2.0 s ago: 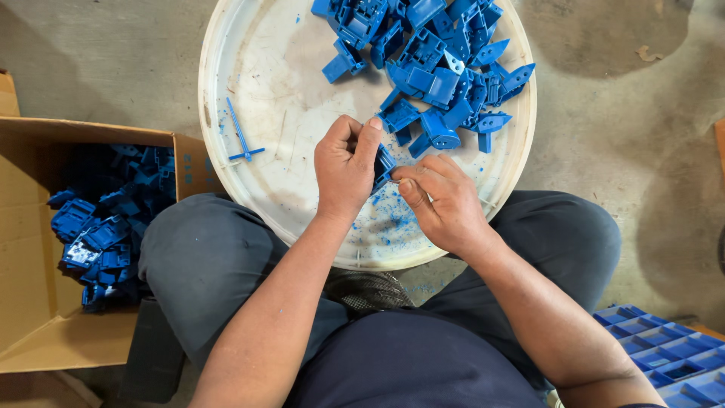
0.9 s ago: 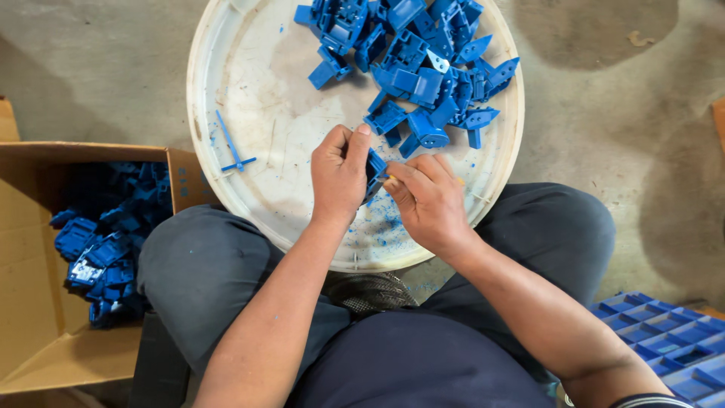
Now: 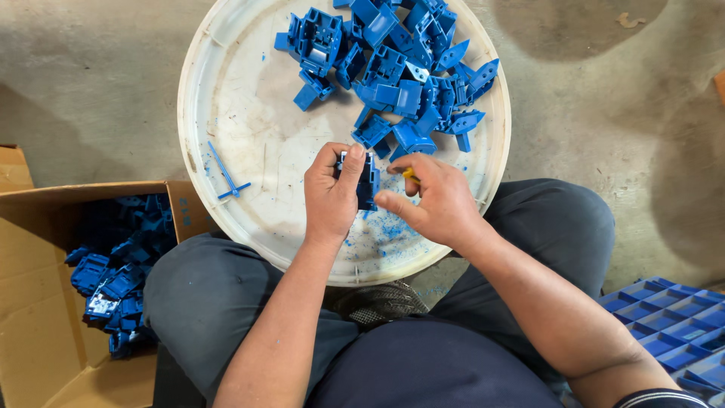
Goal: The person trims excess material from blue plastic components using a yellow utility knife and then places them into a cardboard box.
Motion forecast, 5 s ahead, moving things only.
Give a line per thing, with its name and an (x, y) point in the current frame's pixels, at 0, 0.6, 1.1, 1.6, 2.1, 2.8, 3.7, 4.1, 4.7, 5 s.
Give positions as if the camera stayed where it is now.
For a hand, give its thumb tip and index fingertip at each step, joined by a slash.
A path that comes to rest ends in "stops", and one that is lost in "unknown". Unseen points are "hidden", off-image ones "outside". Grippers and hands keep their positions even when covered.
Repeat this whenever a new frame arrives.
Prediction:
yellow utility knife: (410, 175) (395, 185) (392, 187) (390, 190) (391, 191) (389, 197) (391, 194) (390, 198) (399, 185) (396, 188)
left hand: (358, 148)/(360, 163) (369, 153)/(363, 174) (369, 153)/(365, 173) (367, 148)/(363, 171) (370, 148)/(365, 170) (367, 145)/(363, 169) (362, 142)/(360, 170) (359, 142)/(360, 167) (330, 144)/(341, 158) (333, 145)/(345, 153)
right hand: (378, 200)/(395, 169) (364, 230)/(391, 186) (362, 225)/(394, 188) (361, 221)/(391, 190) (361, 222)/(393, 190) (358, 218)/(395, 201) (360, 216)/(393, 196) (359, 217)/(394, 201) (366, 198)/(399, 198) (366, 194)/(398, 197)

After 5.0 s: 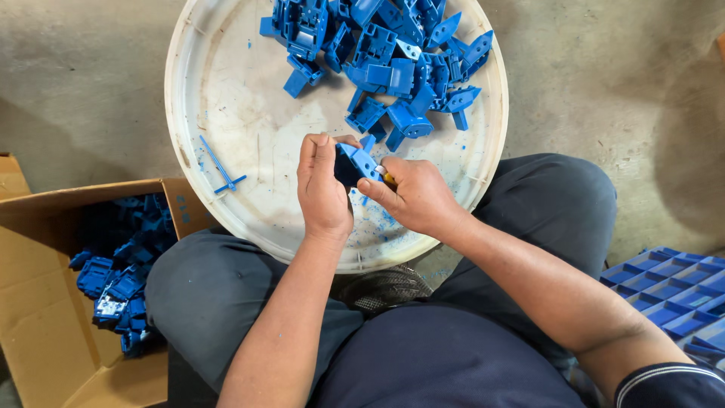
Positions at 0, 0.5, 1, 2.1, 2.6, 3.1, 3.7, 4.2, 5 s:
blue plastic component: (356, 163) (352, 161) (365, 182) (361, 169) (364, 168) (364, 171) stops
yellow utility knife: (389, 178) (387, 194) (392, 167) (387, 178) (385, 178) (392, 200) (400, 177) (399, 183) (407, 198)
left hand: (322, 138)/(334, 146) (314, 133)/(333, 147) (352, 138)/(354, 162) (338, 127)/(347, 151) (345, 129)/(351, 155) (354, 129)/(354, 155) (347, 130)/(350, 156) (353, 132)/(355, 158) (352, 146)/(354, 134)
right hand: (359, 185)/(392, 188) (360, 205)/(390, 197) (385, 154)/(395, 154) (361, 201)/(378, 174) (359, 203)/(379, 174) (365, 215)/(399, 208) (375, 190)/(386, 179) (379, 191)/(382, 181) (394, 175)/(388, 189)

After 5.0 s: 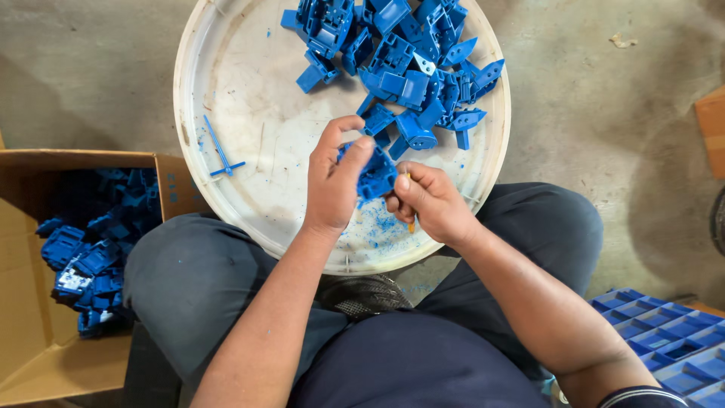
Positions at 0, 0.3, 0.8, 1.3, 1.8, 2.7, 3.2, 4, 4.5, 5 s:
blue plastic component: (372, 173) (366, 176) (365, 178) (368, 173) (374, 180) (373, 174) (379, 145) (387, 148) (364, 160) (378, 158)
yellow utility knife: (409, 202) (407, 177) (409, 179) (407, 178) (399, 190) (405, 180) (417, 177) (430, 162) (431, 235) (414, 198)
left hand: (364, 143)/(366, 131) (351, 148)/(360, 155) (353, 144)/(358, 157) (358, 138)/(357, 149) (370, 142)/(369, 155) (354, 141)/(362, 137) (363, 101)/(377, 101) (347, 131)/(341, 114) (349, 149)/(359, 147) (367, 127)/(360, 125)
right hand: (399, 177)/(390, 190) (372, 197)/(400, 179) (375, 187)/(411, 183) (374, 204)/(404, 183) (368, 207)/(402, 197) (375, 218)/(399, 189) (393, 176)/(390, 168) (411, 153)/(408, 158) (431, 200)/(409, 184) (434, 224)/(414, 190)

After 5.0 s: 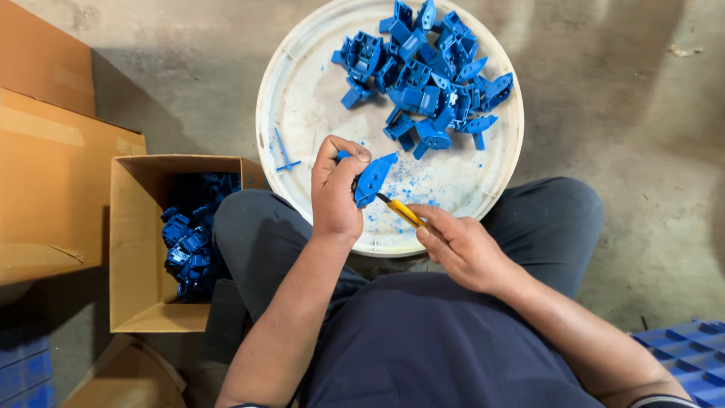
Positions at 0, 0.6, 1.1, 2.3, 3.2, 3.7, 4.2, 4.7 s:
blue plastic component: (369, 179) (375, 189) (375, 190) (376, 190) (380, 190) (371, 192) (379, 197) (380, 197)
yellow utility knife: (407, 213) (396, 225) (397, 226) (411, 214) (407, 219) (417, 213) (404, 222) (408, 225)
left hand: (360, 158)/(355, 156) (366, 170)/(361, 171) (363, 167)/(361, 170) (360, 169)/(358, 173) (368, 166)/(364, 159) (358, 168)/(357, 172) (367, 176)/(364, 182) (367, 174)/(365, 184)
right hand: (421, 234)/(409, 207) (408, 240)/(395, 228) (412, 242)/(400, 222) (420, 232)/(411, 204) (417, 239)/(406, 202) (426, 230)/(414, 199) (417, 238)/(404, 211) (418, 239)/(405, 212)

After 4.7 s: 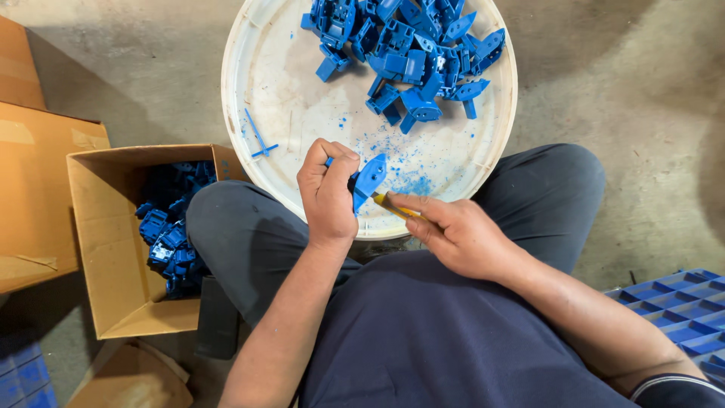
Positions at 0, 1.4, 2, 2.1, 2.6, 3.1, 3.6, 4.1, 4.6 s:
blue plastic component: (366, 181) (370, 179) (369, 181) (367, 179) (378, 194) (374, 178) (348, 200) (362, 213) (363, 211)
yellow utility knife: (400, 209) (415, 208) (404, 213) (414, 207) (409, 149) (432, 157) (409, 204) (388, 221) (387, 220)
left hand: (349, 158)/(348, 168) (352, 154)/(347, 172) (352, 159)/(350, 171) (349, 155)/(345, 170) (348, 164)/(371, 167) (402, 188)/(368, 150) (375, 226)/(359, 186) (381, 245)/(380, 208) (389, 237)/(380, 205)
right hand: (411, 223)/(396, 195) (414, 221)/(398, 190) (416, 227)/(398, 198) (421, 223)/(408, 192) (404, 167)/(406, 180) (430, 156)/(416, 156) (418, 208)/(408, 192) (396, 229)/(394, 214) (399, 226)/(391, 210)

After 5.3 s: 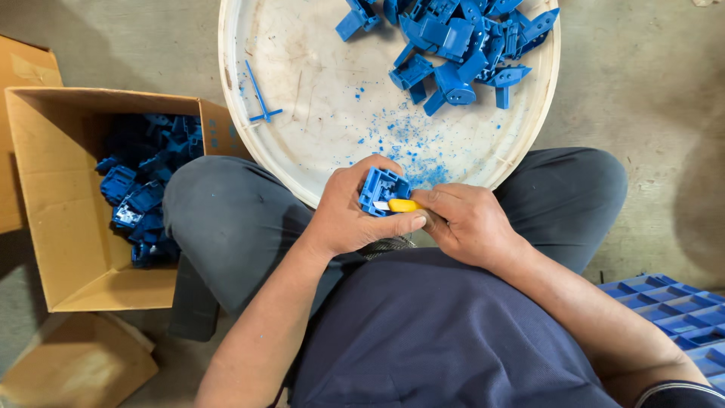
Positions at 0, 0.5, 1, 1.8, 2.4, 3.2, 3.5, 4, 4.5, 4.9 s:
left hand: (422, 220)/(403, 185) (430, 207)/(394, 171) (425, 216)/(396, 175) (420, 224)/(402, 183) (421, 219)/(398, 181) (406, 206)/(393, 174) (405, 207)/(398, 179) stops
right hand: (418, 214)/(414, 194) (425, 209)/(415, 186) (426, 209)/(420, 195) (421, 215)/(420, 199) (423, 213)/(421, 196) (427, 205)/(425, 204) stops

